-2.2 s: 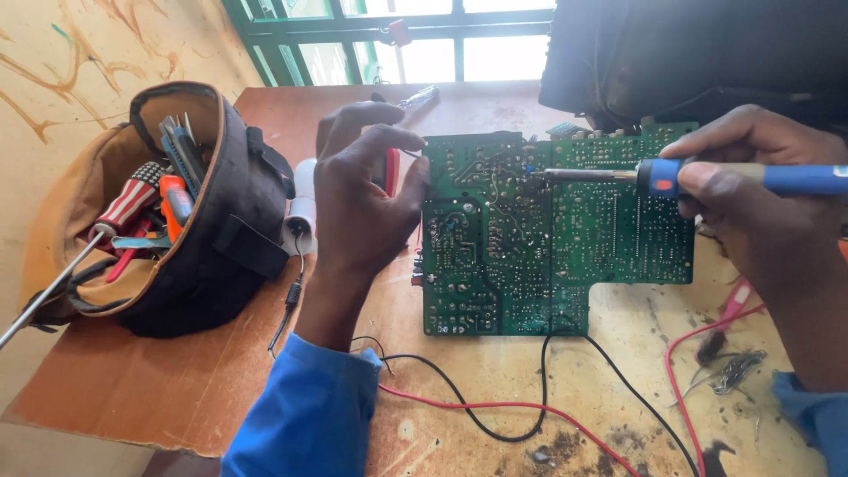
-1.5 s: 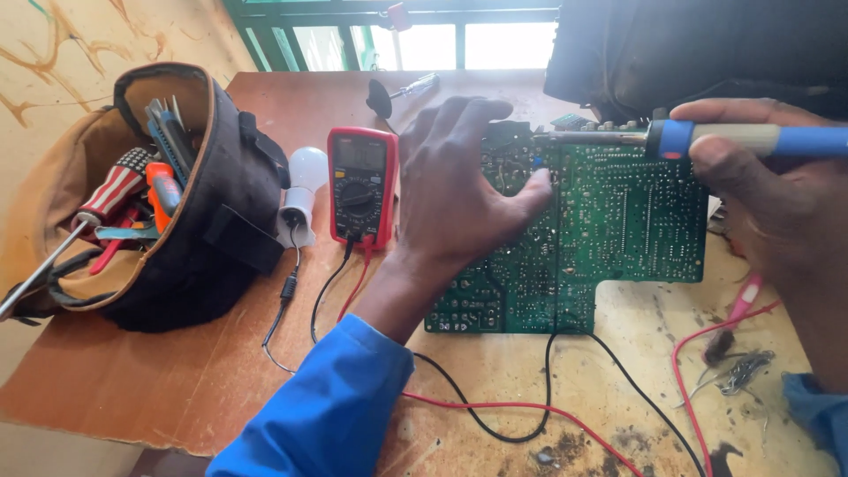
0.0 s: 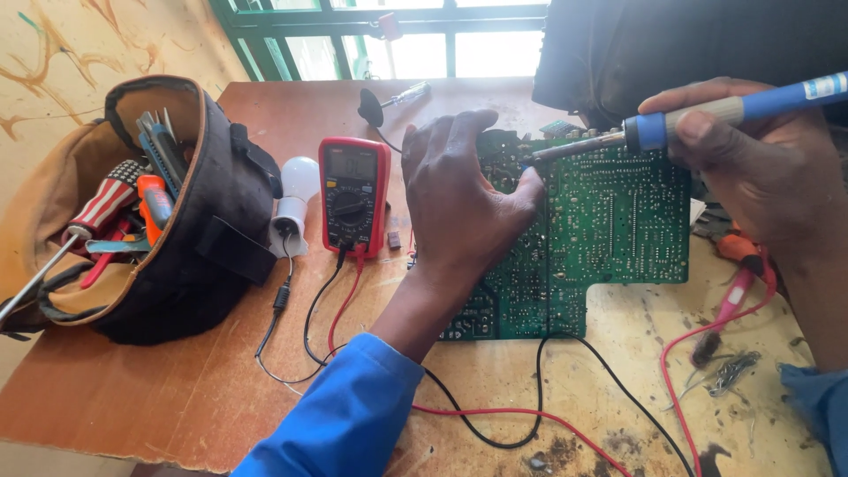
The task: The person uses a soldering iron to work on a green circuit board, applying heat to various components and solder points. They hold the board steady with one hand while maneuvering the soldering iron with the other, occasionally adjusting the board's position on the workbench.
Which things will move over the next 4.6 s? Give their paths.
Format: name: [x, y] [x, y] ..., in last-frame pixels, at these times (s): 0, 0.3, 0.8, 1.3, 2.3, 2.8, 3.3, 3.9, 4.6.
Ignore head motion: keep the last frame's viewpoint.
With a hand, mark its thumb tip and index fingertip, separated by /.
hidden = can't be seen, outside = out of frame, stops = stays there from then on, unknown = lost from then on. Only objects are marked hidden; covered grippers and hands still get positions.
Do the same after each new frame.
blue and grey soldering iron: [649, 131] [652, 130] [655, 127] [657, 109] [633, 73] [629, 71] stops
left hand: [531, 171]/[498, 122] [534, 171]/[497, 124] [535, 172]/[499, 137] [537, 171]/[491, 128] [535, 181]/[464, 98] [534, 176]/[463, 98] [534, 172]/[468, 96] [534, 172]/[475, 97] [534, 172]/[479, 102]
right hand: [679, 119]/[649, 115] [684, 115]/[653, 113] [689, 111]/[656, 107] [692, 88]/[653, 94] [657, 34]/[648, 56] [653, 33]/[643, 52] [644, 33]/[638, 59] stops

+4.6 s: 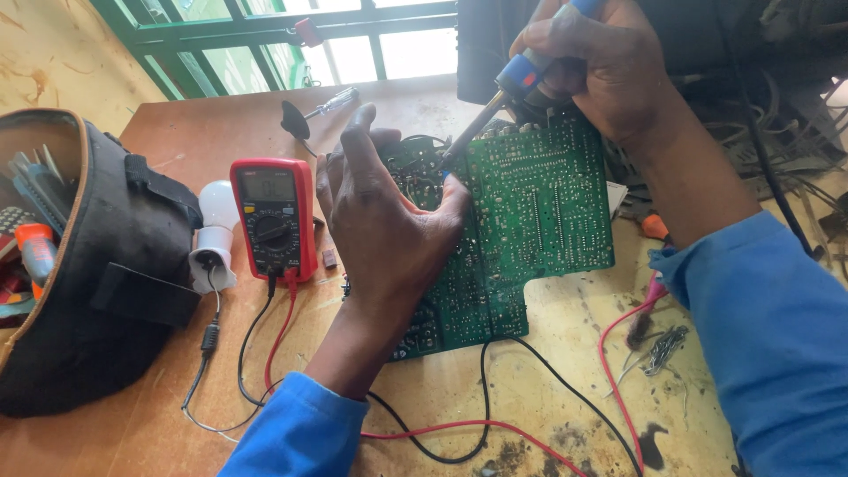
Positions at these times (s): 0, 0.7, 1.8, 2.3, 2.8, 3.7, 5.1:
left hand: [448, 183]/[379, 117] [448, 178]/[387, 129] [447, 170]/[433, 178] [449, 174]/[432, 196] [446, 175]/[437, 193] [445, 181]/[433, 196] [430, 184]/[427, 196]
right hand: [530, 32]/[538, 65] [530, 35]/[543, 68] [539, 44]/[543, 59] [533, 40]/[542, 58] [530, 39]/[542, 59] [540, 22]/[542, 54] [529, 51]/[532, 70]

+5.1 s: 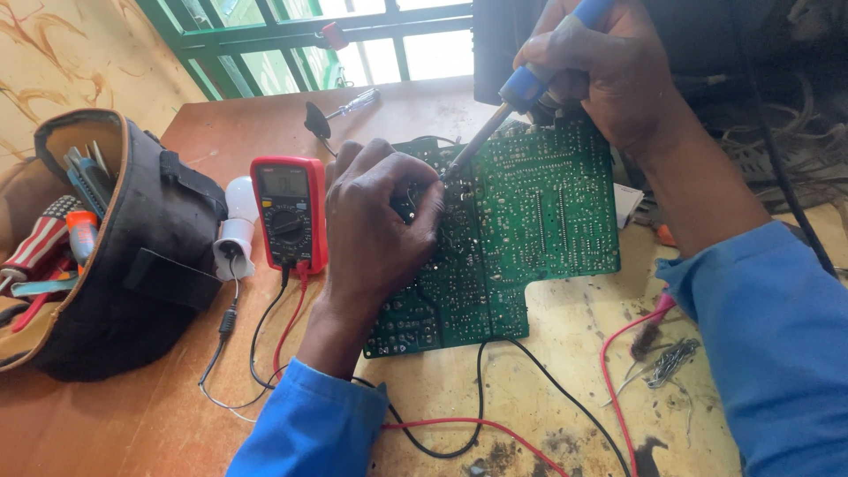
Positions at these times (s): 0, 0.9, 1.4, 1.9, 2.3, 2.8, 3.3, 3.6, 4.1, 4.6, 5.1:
left hand: [435, 183]/[431, 194] [431, 183]/[429, 190] [429, 179]/[428, 186] [428, 182]/[426, 190] [427, 185]/[427, 190] [429, 186]/[427, 191] [427, 185]/[426, 193] [427, 181]/[426, 190] [415, 182]/[428, 182] [326, 176]/[320, 178] [335, 207]/[327, 228]
right hand: [534, 52]/[539, 71] [551, 69]/[555, 74] [545, 60]/[555, 80] [536, 53]/[550, 78] [533, 61]/[544, 73] [529, 61]/[546, 79] [529, 62]/[553, 83] [529, 62]/[555, 83] [531, 58]/[547, 80] [541, 46]/[559, 69] [539, 57]/[549, 72]

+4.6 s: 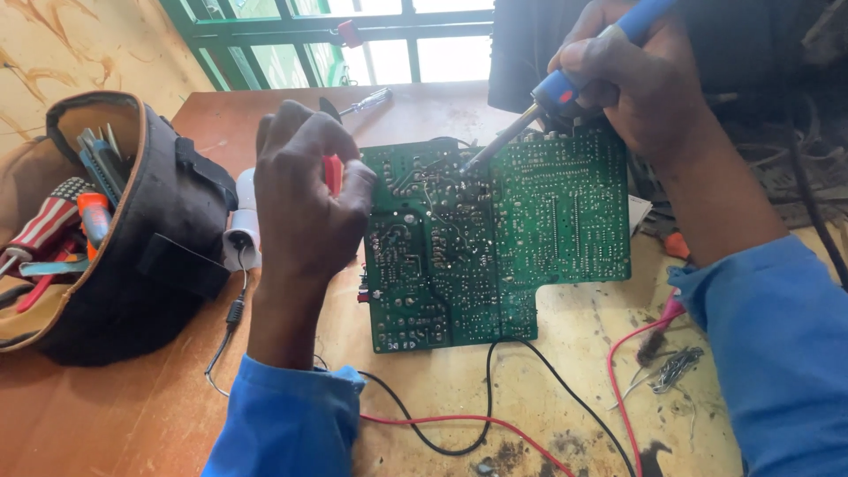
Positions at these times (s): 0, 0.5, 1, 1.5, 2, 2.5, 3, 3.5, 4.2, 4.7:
blue and grey soldering iron: [556, 91] [552, 100] [573, 101] [607, 139] [593, 151] [585, 154] [583, 154] [588, 153] [600, 127] [598, 130]
left hand: [350, 171]/[344, 173] [353, 203]/[343, 223] [355, 110]/[362, 119] [351, 136]/[361, 132] [365, 140]/[382, 139] [374, 142]/[397, 145] stops
right hand: [569, 56]/[584, 79] [565, 67]/[573, 82] [593, 67]/[582, 80] [634, 113]/[614, 124] [616, 127]/[604, 133] [604, 138]/[597, 134] [605, 136]/[592, 137] [613, 133]/[598, 134] [627, 109]/[614, 116] [625, 114]/[615, 118]

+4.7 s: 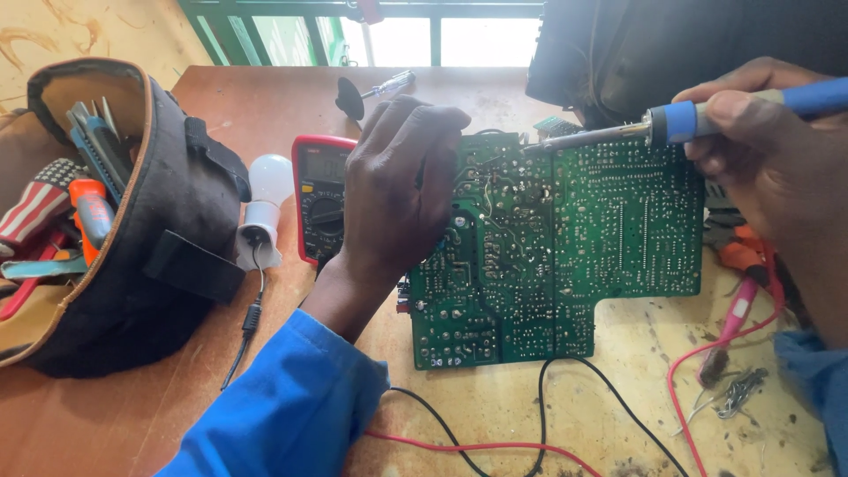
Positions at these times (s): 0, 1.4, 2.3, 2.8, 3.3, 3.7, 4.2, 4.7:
left hand: [445, 128]/[465, 134] [450, 128]/[467, 131] [449, 129]/[466, 134] [447, 128]/[465, 135] [449, 130]/[463, 132] [447, 128]/[464, 133] [457, 140]/[471, 148] [473, 147]/[474, 161]
right hand: [716, 105]/[696, 108] [698, 102]/[673, 112] [703, 109]/[674, 117] [702, 104]/[675, 114] [703, 110]/[673, 116] [706, 104]/[674, 110] [713, 98]/[678, 108] [715, 93]/[679, 104]

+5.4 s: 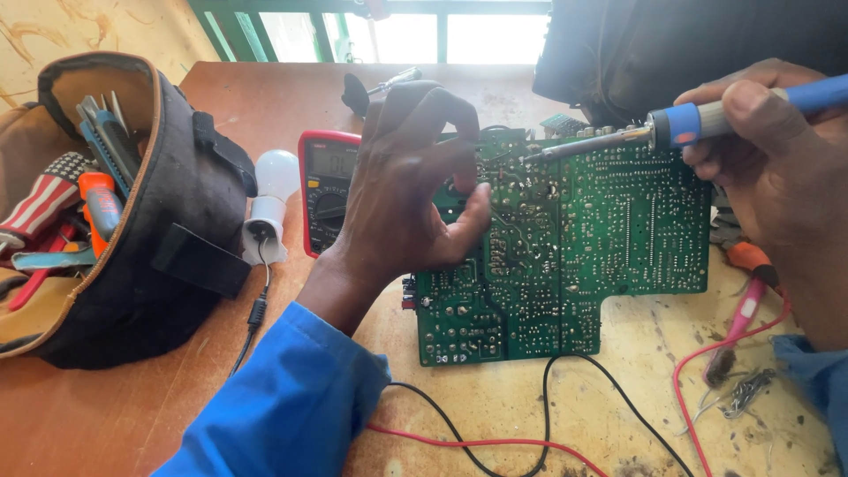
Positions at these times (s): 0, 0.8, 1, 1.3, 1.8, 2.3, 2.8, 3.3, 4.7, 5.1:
blue and grey soldering iron: [678, 125] [675, 126] [666, 148] [635, 169] [623, 170] [619, 171] [629, 167] [644, 155] [593, 231] [596, 267]
left hand: [480, 189]/[458, 197] [486, 189]/[466, 196] [483, 186]/[467, 197] [481, 185]/[466, 196] [474, 181]/[462, 195] [475, 181]/[461, 195] [453, 184]/[437, 192] [382, 185]/[346, 189] [378, 183]/[401, 131] [423, 248]/[389, 130]
right hand: [726, 93]/[690, 111] [720, 95]/[691, 111] [710, 117]/[678, 130] [673, 145]/[645, 147] [650, 146]/[631, 149] [643, 152]/[626, 145] [664, 140]/[640, 148] [684, 125]/[651, 137] [617, 257]/[612, 208] [623, 303]/[633, 259]

